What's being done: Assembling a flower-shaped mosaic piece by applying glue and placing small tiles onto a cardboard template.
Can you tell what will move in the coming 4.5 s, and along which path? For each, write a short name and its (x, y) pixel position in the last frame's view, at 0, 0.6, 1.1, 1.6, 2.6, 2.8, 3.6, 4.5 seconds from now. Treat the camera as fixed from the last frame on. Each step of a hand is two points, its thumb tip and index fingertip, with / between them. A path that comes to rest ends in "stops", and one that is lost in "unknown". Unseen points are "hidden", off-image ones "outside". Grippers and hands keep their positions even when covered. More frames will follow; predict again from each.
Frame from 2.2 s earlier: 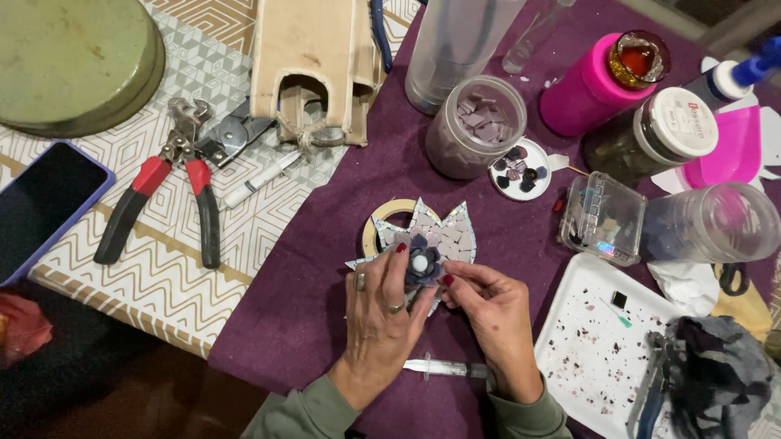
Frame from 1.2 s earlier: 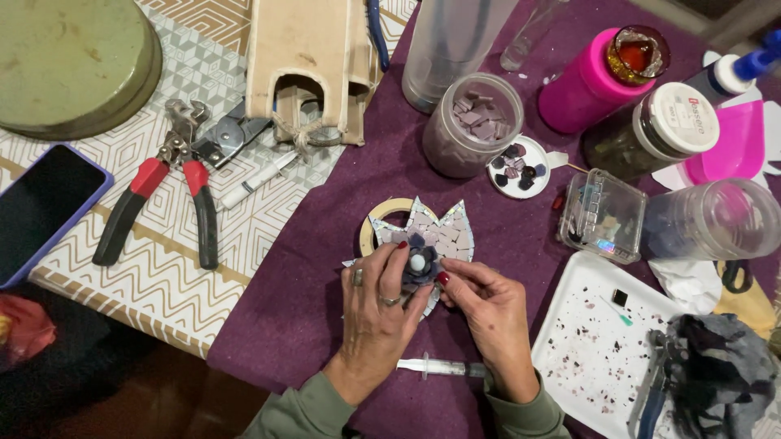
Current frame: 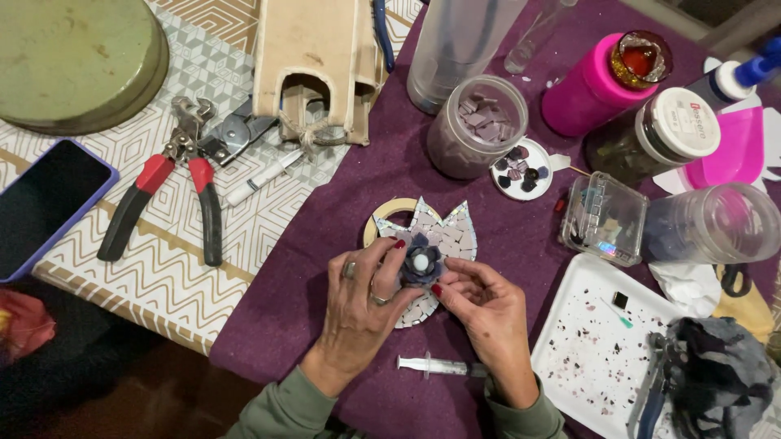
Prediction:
left hand: (422, 293)/(404, 249) (405, 291)/(411, 277) (411, 290)/(409, 280) (412, 292)/(415, 279) (406, 291)/(403, 283) stops

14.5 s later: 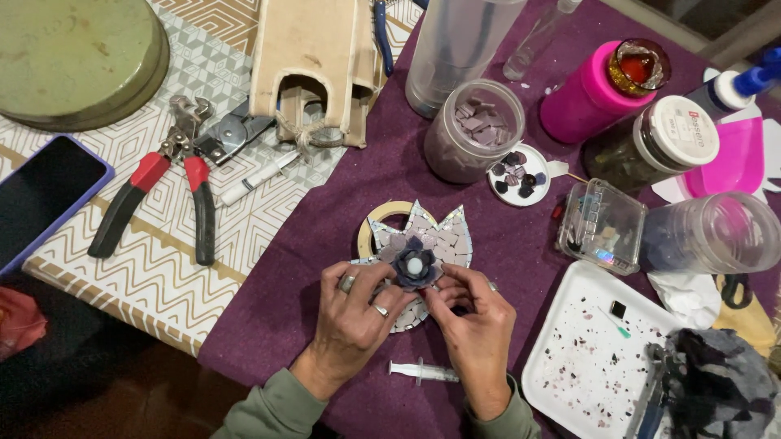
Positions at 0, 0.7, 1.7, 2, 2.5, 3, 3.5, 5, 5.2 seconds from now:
right hand: (427, 289)/(442, 265) (427, 290)/(442, 265) (427, 290)/(435, 265) (426, 291)/(437, 265) (426, 291)/(443, 262) (426, 292)/(449, 256) (427, 292)/(457, 251) stops

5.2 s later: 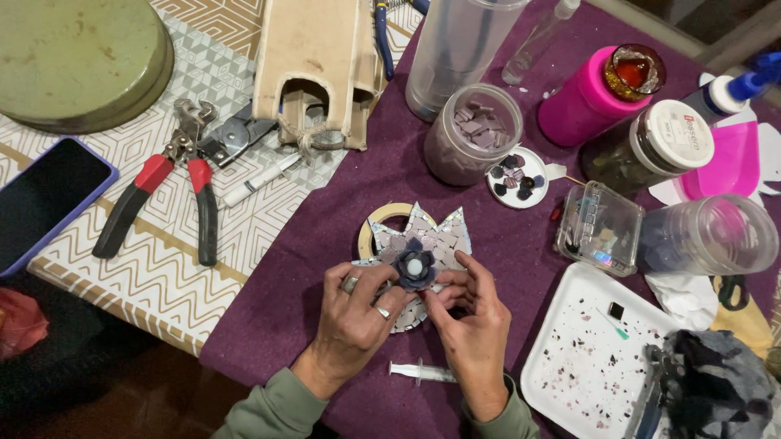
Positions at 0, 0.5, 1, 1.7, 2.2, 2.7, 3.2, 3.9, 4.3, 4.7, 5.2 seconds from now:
clear plastic glue syringe with white plunger: (428, 372) (428, 372) (428, 372) (428, 372) (428, 372) (428, 372) (428, 372) (428, 372) (425, 375) (461, 395) (523, 250)
left hand: (409, 298)/(404, 291) (413, 301)/(401, 292) (416, 304)/(399, 292) (371, 299)/(363, 292) (361, 286)/(356, 286) (363, 285)/(359, 288) (366, 283)/(357, 278) (360, 282)/(359, 275) (356, 277)/(351, 268) (354, 274)/(345, 267) (361, 278)/(354, 265)
right hand: (425, 292)/(456, 251) (426, 292)/(456, 251) (425, 293)/(456, 253) (427, 295)/(460, 253) (427, 296)/(460, 254) (425, 298)/(459, 254) (425, 299)/(458, 254) (432, 313)/(460, 282) (432, 391)/(427, 358) (466, 415)/(480, 350) (599, 233)/(539, 239)

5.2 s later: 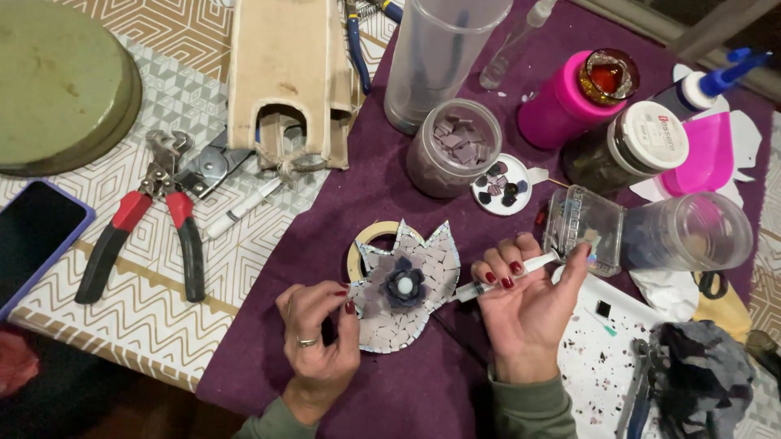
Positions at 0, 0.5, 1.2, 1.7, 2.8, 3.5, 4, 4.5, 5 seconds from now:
clear plastic glue syringe with white plunger: (508, 276) (486, 254) (476, 248) (476, 248) (477, 250) (475, 249) (476, 250) (509, 252) (498, 259)
right hand: (583, 246)/(525, 253) (542, 240)/(514, 237) (530, 236)/(501, 231) (526, 236)/(500, 234) (525, 236)/(502, 237) (522, 234)/(503, 234) (523, 236)/(504, 236) (597, 257)/(546, 248) (487, 258)/(491, 243)

